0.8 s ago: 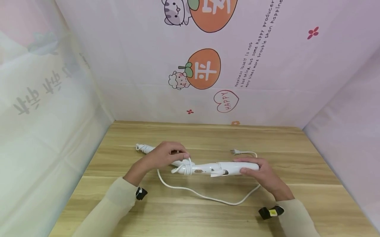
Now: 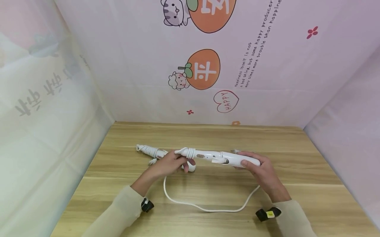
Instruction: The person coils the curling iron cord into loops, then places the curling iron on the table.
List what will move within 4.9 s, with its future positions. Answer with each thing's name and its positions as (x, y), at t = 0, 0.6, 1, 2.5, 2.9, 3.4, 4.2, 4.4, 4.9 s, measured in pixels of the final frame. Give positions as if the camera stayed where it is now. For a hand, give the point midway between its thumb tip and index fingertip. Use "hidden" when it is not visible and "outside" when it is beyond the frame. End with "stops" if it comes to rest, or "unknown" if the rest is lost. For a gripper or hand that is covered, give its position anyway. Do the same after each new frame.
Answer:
white curling iron with cord: (220, 157) (220, 153) (221, 152) (217, 158) (218, 154) (220, 148) (216, 164) (218, 168) (216, 165)
left hand: (195, 161) (196, 161) (192, 159) (190, 155) (194, 161) (194, 163) (193, 160) (196, 163) (195, 170)

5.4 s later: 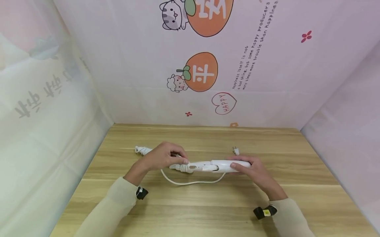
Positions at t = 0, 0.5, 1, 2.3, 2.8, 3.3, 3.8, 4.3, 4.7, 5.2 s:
white curling iron with cord: (212, 167) (213, 170) (217, 159) (225, 147) (220, 157) (219, 167) (221, 162) (221, 150) (223, 152) (219, 164)
left hand: (192, 164) (191, 161) (195, 154) (201, 166) (197, 153) (198, 155) (201, 155) (204, 163) (201, 160) (202, 158)
right hand: (233, 163) (237, 166) (240, 159) (246, 150) (242, 157) (243, 165) (246, 161) (244, 153) (244, 155) (243, 162)

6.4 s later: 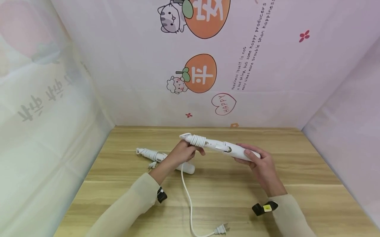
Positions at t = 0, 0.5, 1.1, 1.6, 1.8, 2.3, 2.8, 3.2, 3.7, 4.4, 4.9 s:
white curling iron with cord: (222, 147) (223, 145) (226, 139) (231, 142) (228, 150) (220, 165) (220, 157) (220, 148) (220, 153) (216, 171) (217, 163)
left hand: (207, 145) (208, 143) (209, 141) (206, 147) (204, 149) (203, 154) unknown
right hand: (246, 148) (245, 148) (246, 144) (251, 146) (247, 153) (243, 163) (245, 157) (243, 150) (241, 155) (241, 167) (244, 160)

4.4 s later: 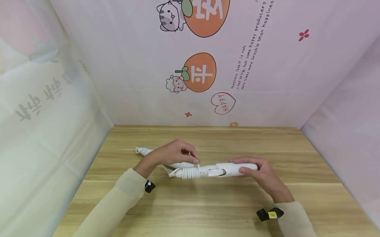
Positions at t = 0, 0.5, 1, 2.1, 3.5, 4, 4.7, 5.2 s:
white curling iron with cord: (215, 170) (216, 162) (220, 149) (215, 175) (214, 163) (213, 175) (212, 177) (214, 159)
left hand: (202, 163) (205, 156) (205, 161) (202, 165) (200, 174) (201, 173) (208, 169) (209, 157)
right hand: (241, 166) (244, 160) (244, 151) (239, 169) (236, 161) (235, 170) (240, 169) (242, 160)

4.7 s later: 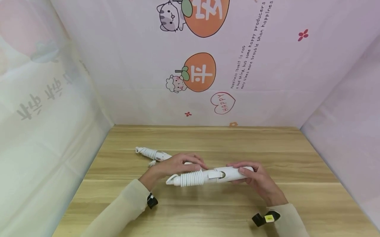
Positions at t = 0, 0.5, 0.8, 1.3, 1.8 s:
white curling iron with cord: (211, 176) (214, 158) (215, 157) (222, 152) (226, 155)
left hand: (207, 168) (208, 156) (210, 157) (215, 158) (219, 158)
right hand: (240, 169) (241, 159) (242, 158) (243, 157) (244, 161)

